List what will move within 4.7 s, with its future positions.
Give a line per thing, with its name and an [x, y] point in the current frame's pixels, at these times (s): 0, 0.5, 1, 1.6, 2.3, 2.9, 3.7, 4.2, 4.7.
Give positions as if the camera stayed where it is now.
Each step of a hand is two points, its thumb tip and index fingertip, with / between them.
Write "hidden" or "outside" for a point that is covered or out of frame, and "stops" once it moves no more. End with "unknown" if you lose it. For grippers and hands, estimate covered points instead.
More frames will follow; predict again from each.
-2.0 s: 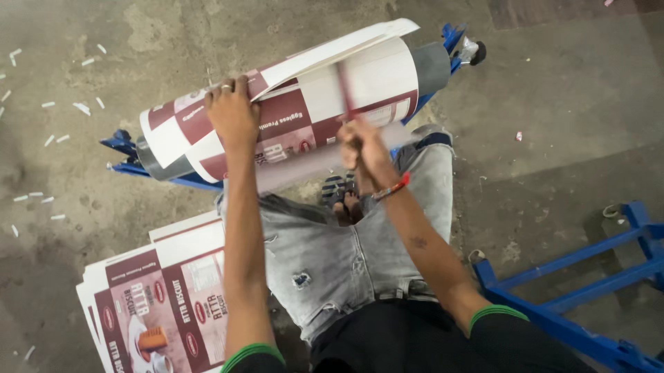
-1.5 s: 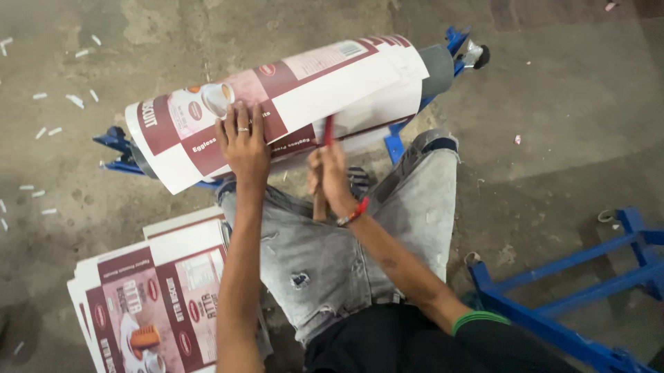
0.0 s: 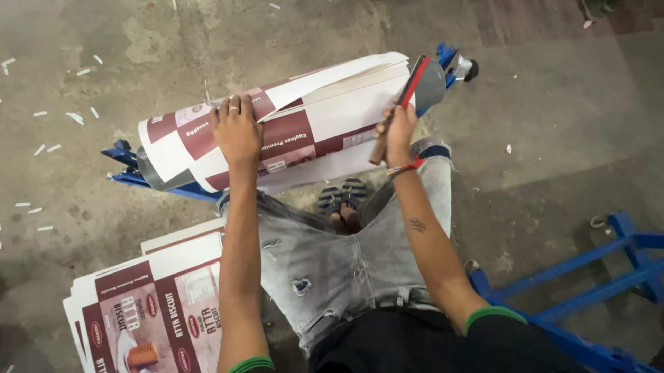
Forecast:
long red knife with wooden handle: [399, 109] [354, 166] [389, 276] stops
bundle of printed biscuit carton sheets: [272, 95] [272, 105] [275, 113] [283, 141] [329, 144] [303, 169] [289, 209] [300, 134] [326, 178]
roll of printed sheets on grey core: [299, 133] [296, 147] [251, 152] stops
left hand: [258, 123]/[245, 97] [255, 144]/[245, 112] [254, 149]/[249, 127] [268, 203]/[270, 178] [231, 192]/[227, 186] [231, 243]/[228, 231] [194, 252]/[216, 237] [218, 256]/[217, 239] [317, 187]/[323, 176]
right hand: [397, 105]/[391, 102] [354, 163]/[343, 162] [419, 141]/[408, 149] [390, 134]/[388, 118] [423, 164]/[417, 150] [342, 251]/[337, 238] [354, 154]/[350, 149] [390, 85]/[380, 39] [366, 224]/[316, 232]

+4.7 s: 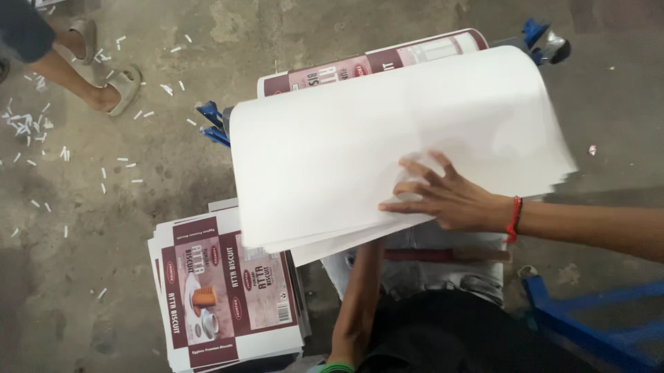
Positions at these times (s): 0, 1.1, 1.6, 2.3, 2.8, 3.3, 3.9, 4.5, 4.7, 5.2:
bundle of printed biscuit carton sheets: [394, 155] [447, 126] [414, 136] [395, 158] [405, 126] [413, 112] [414, 96] [337, 145] [274, 183] [213, 305]
left hand: [382, 165]/[388, 156] [425, 106]/[378, 58] [338, 53]/[332, 40] [201, 192]/[178, 154] [140, 73]/[158, 67] [301, 142]/[254, 115] [313, 171]/[302, 157] [277, 264]/[264, 259] [268, 291]/[260, 299] [271, 340]/[271, 355]
right hand: [431, 205]/[381, 204] [498, 137]/[498, 125] [516, 174]/[517, 170] [610, 106]/[624, 84] [611, 84]/[635, 54] [586, 88]/[623, 45] [490, 172]/[495, 157] [448, 170]/[460, 132] [353, 183]/[354, 160] [238, 275]/[233, 258]

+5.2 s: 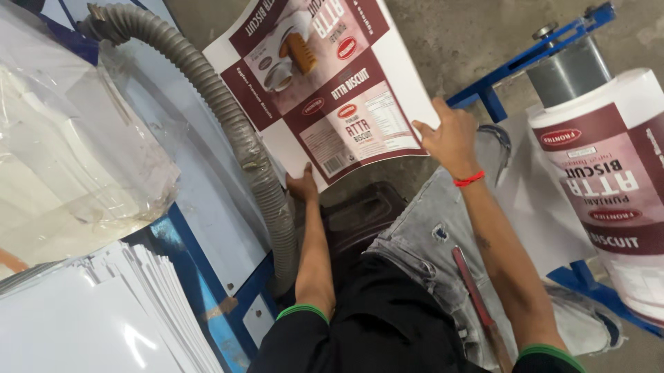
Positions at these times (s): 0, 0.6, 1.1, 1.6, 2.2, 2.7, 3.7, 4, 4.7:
long red knife with wooden handle: [480, 308] [480, 308] [495, 315] [536, 316] outside [559, 206] [597, 239] [542, 172] [651, 288]
bundle of printed biscuit carton sheets: [324, 88] [337, 95] [353, 86] stops
roll of printed sheets on grey core: [612, 181] [612, 181] [612, 181] [660, 197] outside [651, 193] [650, 192] [654, 200] [639, 193]
left hand: [311, 161]/[295, 166] [308, 153]/[293, 154] [401, 125]/[386, 111] outside outside outside outside [663, 223]/outside outside
right hand: [413, 124]/[433, 111] [530, 225]/[543, 217] [493, 329]/[510, 318] [548, 330]/[543, 330] outside [584, 215]/[571, 212] [637, 242]/[623, 234] [561, 172]/[557, 166] outside

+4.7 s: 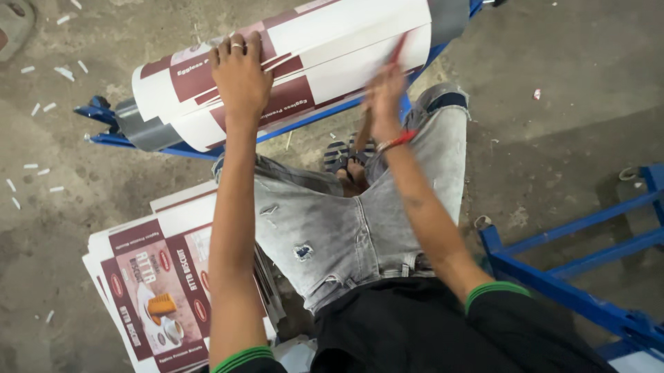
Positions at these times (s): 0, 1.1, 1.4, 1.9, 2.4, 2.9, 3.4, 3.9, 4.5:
long red knife with wooden handle: [382, 91] [336, 104] [407, 54] [341, 98] [333, 111] [283, 148] [266, 118] [281, 113] [424, 87]
roll of printed sheets on grey core: [293, 85] [292, 79] [287, 80] [288, 86] [285, 87] [303, 88] [303, 87] [308, 80] [292, 73]
bundle of printed biscuit carton sheets: [280, 41] [273, 36] [273, 38] [275, 42] [269, 45] [278, 54] [278, 50] [278, 49] [263, 39]
left hand: [269, 65]/[254, 33] [249, 66]/[244, 34] [257, 62]/[246, 34] [252, 71]/[247, 41] [257, 74]/[246, 40] [257, 71]/[249, 58] [256, 65]/[252, 54] [255, 69]/[250, 54] [244, 57]/[238, 31]
right hand: [387, 61]/[378, 73] [331, 91]/[334, 102] [405, 44]/[400, 51] [345, 81]/[341, 74] [330, 91]/[336, 73] [281, 153]/[271, 140] [266, 136]/[247, 126] [299, 127]/[264, 108] [414, 70]/[417, 50]

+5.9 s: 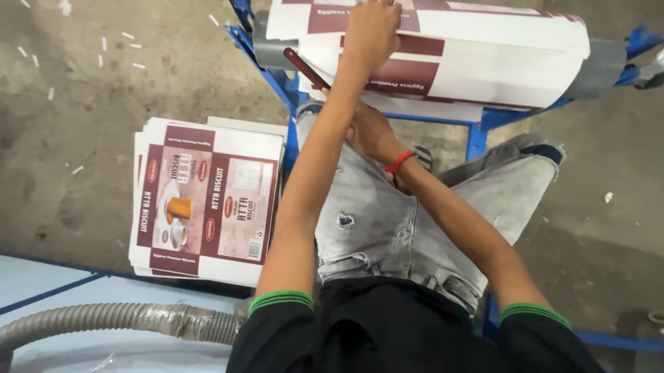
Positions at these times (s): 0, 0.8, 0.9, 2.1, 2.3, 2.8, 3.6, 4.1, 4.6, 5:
long red knife with wooden handle: [324, 88] [556, 101] [558, 97] [547, 95] [481, 103] [542, 95] [509, 100] [462, 116] [453, 111] [311, 119]
roll of printed sheets on grey core: [431, 64] [428, 67] [427, 64] [420, 63] [417, 65] [417, 65] [413, 59] [428, 70] stops
bundle of printed biscuit carton sheets: [425, 21] [437, 21] [425, 12] [426, 13] [428, 16] [428, 12] [425, 15] [439, 24] stops
left hand: [389, 31]/[391, 23] [406, 59]/[401, 8] [390, 27]/outside [395, 29]/outside [398, 26]/outside [401, 28]/outside [398, 32]/outside [415, 63]/[406, 15] [405, 36]/[407, 2] [391, 37]/[397, 11]
right hand: [346, 122]/[331, 95] [541, 126]/[555, 96] [548, 125]/[571, 95] [556, 85]/[540, 92] [490, 84]/[474, 93] [545, 83]/[533, 89] [514, 92]/[501, 97] [467, 99]/[456, 110] [456, 95]/[443, 106] [307, 121]/[305, 126]

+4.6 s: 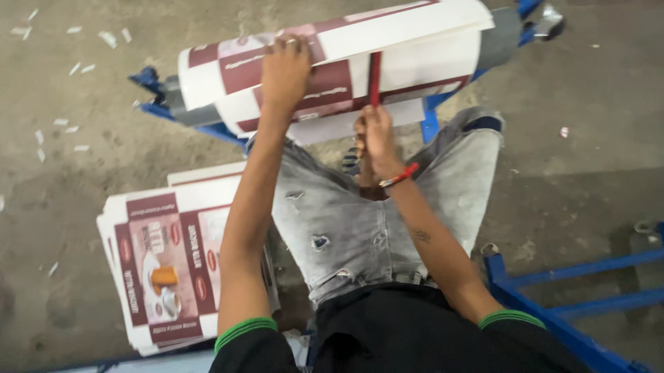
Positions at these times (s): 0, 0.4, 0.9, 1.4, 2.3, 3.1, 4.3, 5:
long red knife with wooden handle: [371, 119] [246, 164] [463, 91] [388, 106] [364, 111] [313, 146] [403, 118] [451, 77]
roll of printed sheets on grey core: [340, 81] [344, 83] [336, 85] [337, 83] [325, 80] [339, 88] [335, 83] [331, 80]
bundle of printed biscuit carton sheets: [330, 39] [331, 41] [324, 40] [327, 38] [313, 36] [324, 44] [328, 41] [325, 34]
left hand: [308, 63]/[298, 34] [297, 68]/[293, 44] [298, 60]/[291, 33] [318, 70]/[293, 44] [292, 55]/[288, 31] [298, 60]/[298, 52] [316, 73]/[303, 48] [303, 47]/[302, 25]
right hand: [369, 104]/[361, 117] [242, 168]/[243, 172] [459, 86]/[447, 97] [386, 84]/[381, 98] [363, 99]/[355, 108] [316, 140]/[309, 155] [408, 97]/[402, 107] [451, 74]/[439, 82]

